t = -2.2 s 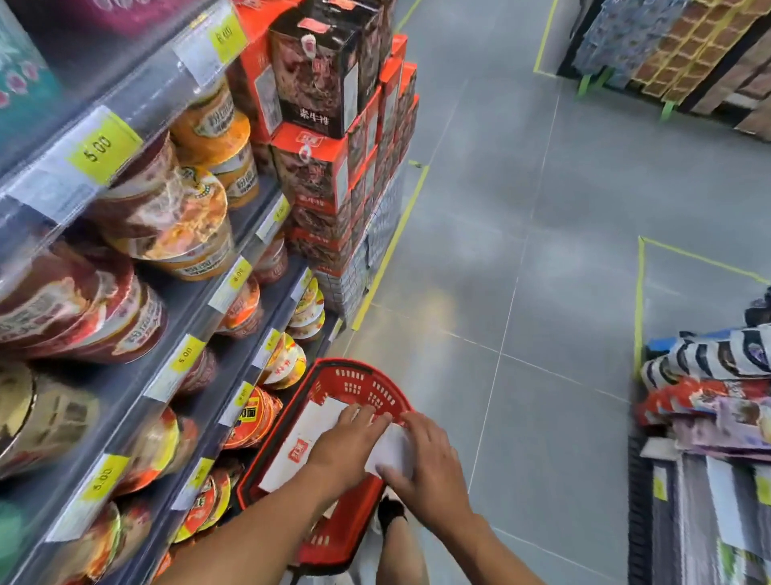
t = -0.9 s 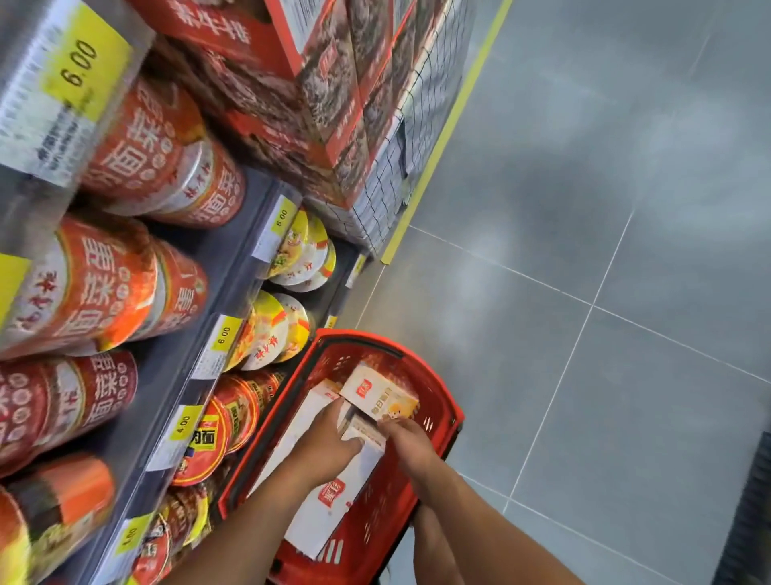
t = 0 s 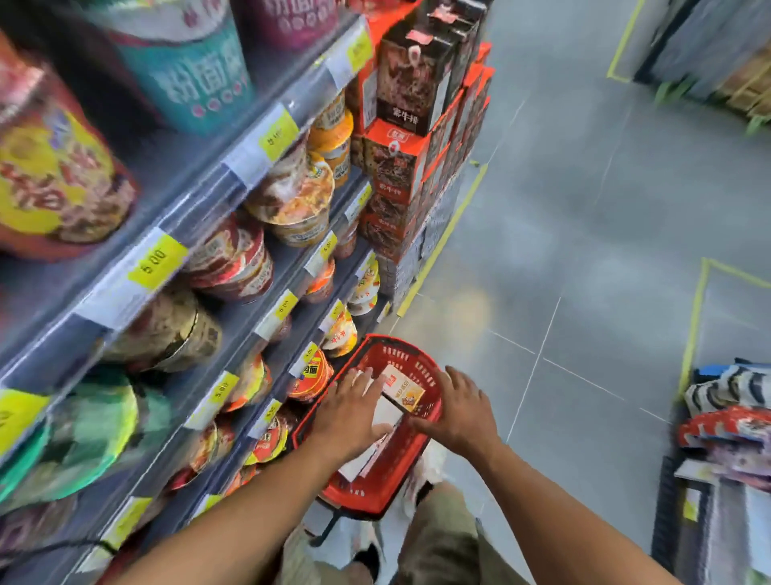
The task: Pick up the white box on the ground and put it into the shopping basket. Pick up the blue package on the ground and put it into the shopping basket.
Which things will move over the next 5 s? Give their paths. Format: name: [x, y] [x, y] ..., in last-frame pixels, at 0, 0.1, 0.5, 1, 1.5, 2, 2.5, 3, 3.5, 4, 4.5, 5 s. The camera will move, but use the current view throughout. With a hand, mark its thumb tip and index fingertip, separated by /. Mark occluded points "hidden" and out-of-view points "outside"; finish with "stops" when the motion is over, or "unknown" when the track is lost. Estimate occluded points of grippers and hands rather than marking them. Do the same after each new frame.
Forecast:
left hand: [390, 421]/[378, 368] [383, 426]/[370, 369] [343, 470]/[310, 407] outside outside unknown
right hand: [406, 420]/[434, 365] [399, 427]/[429, 366] [366, 462]/[377, 377] outside/[264, 518] outside outside unknown

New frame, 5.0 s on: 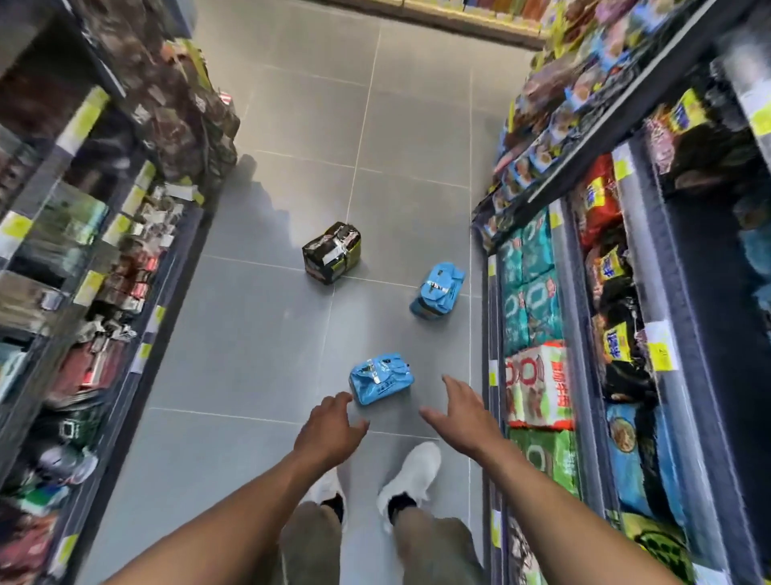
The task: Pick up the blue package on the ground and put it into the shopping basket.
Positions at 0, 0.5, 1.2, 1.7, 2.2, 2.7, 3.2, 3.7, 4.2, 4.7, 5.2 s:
blue noodle package: [381, 379] [380, 381] [379, 371] [342, 330] [210, 407] outside outside hidden hidden hidden hidden
left hand: [367, 416]/[350, 395] [365, 373]/[349, 380] [372, 357]/[365, 358] [314, 319]/[301, 319] [122, 487]/[93, 497] outside unknown
right hand: [421, 403]/[445, 373] [394, 365]/[410, 356] [394, 353]/[398, 349] [366, 299]/[376, 291] [199, 398]/[208, 379] outside unknown

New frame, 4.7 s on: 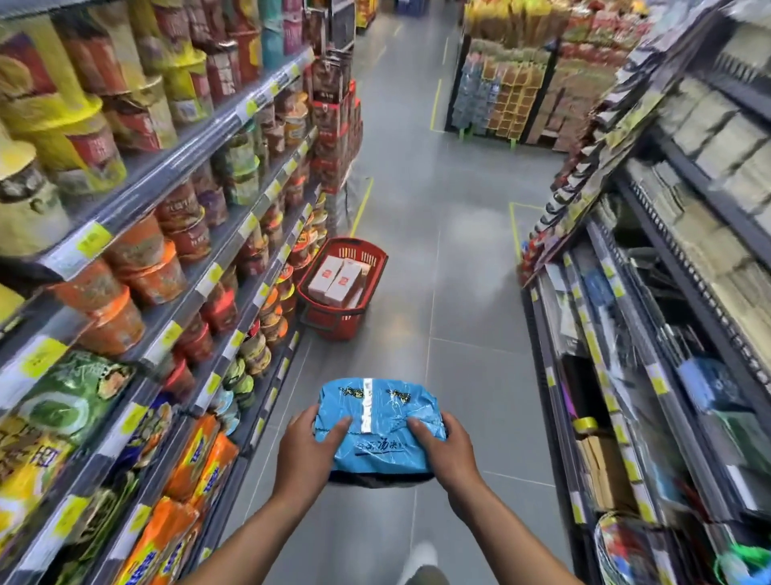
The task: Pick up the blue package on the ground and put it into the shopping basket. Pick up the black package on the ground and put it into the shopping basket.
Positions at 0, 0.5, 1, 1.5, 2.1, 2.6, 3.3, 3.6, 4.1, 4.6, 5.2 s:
blue noodle package: [378, 428] [388, 312] [370, 246] [362, 231] [357, 251] [361, 237] [359, 241] [359, 241] [359, 241] [359, 241] hidden
left hand: [347, 416]/[339, 411] [371, 281]/[369, 279] [351, 217]/[346, 213] [344, 200]/[343, 196] [345, 228]/[342, 227] [353, 218]/[343, 216] [363, 195]/[345, 192] [366, 190]/[344, 181] [371, 189]/[341, 177] [367, 231]/[332, 226] [408, 413]/[377, 468]
right hand: [410, 420]/[417, 414] [415, 281]/[419, 280] [387, 215]/[390, 215] [379, 205]/[378, 204] [366, 237]/[368, 236] [360, 219]/[364, 223] [367, 191]/[371, 191] [373, 185]/[375, 179] [375, 178]/[364, 168] [369, 218]/[339, 206] [395, 394]/[332, 400]

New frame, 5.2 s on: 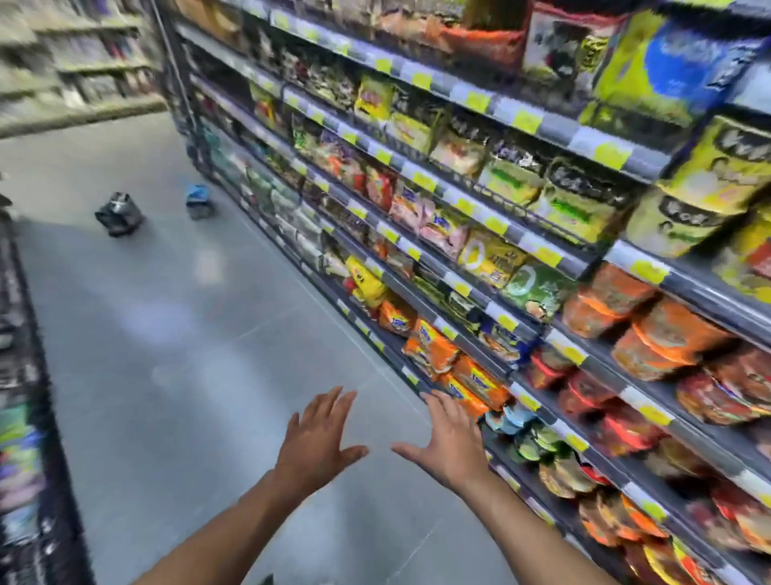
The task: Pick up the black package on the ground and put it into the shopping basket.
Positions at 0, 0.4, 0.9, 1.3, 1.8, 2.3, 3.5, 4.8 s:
black noodle package: [118, 215] [118, 215] [118, 215] [118, 215] [118, 215] [118, 215] [118, 215] [99, 212]
left hand: [368, 446]/[350, 391] [266, 373]/[242, 333] [208, 273]/[178, 251] [141, 233]/[108, 217] [88, 177]/[63, 163] [64, 132]/[41, 123] [25, 117]/[9, 125] [84, 201]/[81, 204]
right hand: [391, 441]/[420, 389] [282, 358]/[304, 318] [225, 249]/[241, 233] [160, 214]/[169, 195] [109, 163]/[124, 150] [80, 118]/[89, 109] [39, 109]/[44, 109] [90, 195]/[95, 195]

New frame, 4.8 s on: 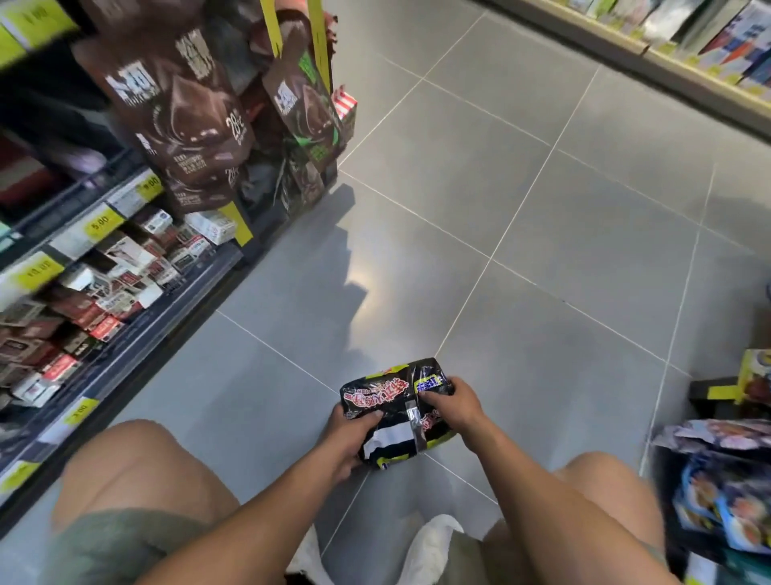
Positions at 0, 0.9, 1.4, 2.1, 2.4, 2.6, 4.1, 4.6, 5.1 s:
black noodle package: [398, 413] outside hidden hidden hidden hidden hidden hidden hidden

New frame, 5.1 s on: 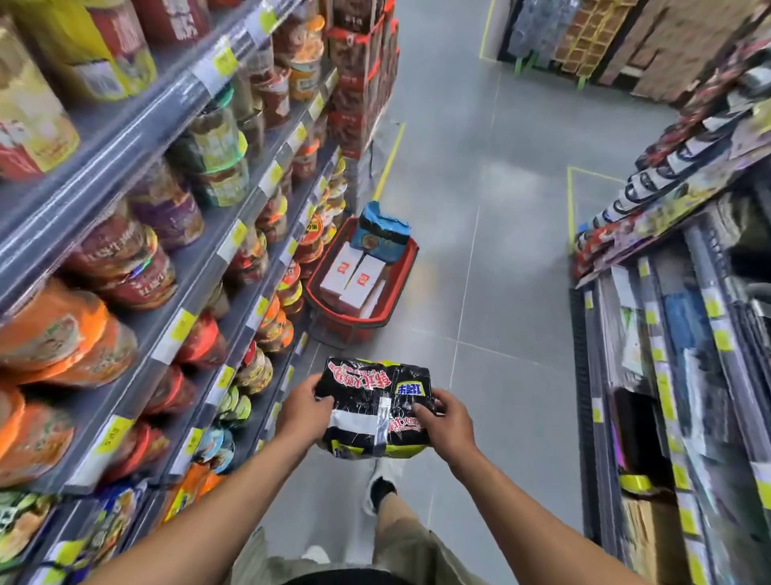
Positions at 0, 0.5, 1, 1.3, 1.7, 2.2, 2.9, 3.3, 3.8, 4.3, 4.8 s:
black noodle package: [375, 408] [371, 306] [361, 265] [365, 253] [368, 235] [370, 224] [370, 226] [370, 226] [370, 226] [370, 226] hidden
left hand: [332, 395]/[336, 377] [332, 291]/[323, 279] [327, 251]/[324, 245] [335, 238]/[329, 234] [345, 223]/[339, 218] [354, 220]/[342, 209] [368, 191]/[357, 173] [383, 198]/[366, 180] [363, 217]/[335, 203] [313, 327]/[269, 338] outside
right hand: [413, 400]/[419, 387] [405, 297]/[406, 289] [393, 256]/[390, 248] [391, 249]/[391, 244] [387, 233]/[395, 236] [384, 222]/[391, 222] [374, 186]/[385, 183] [391, 187]/[397, 181] [367, 203]/[361, 192] [310, 317]/[280, 301] outside

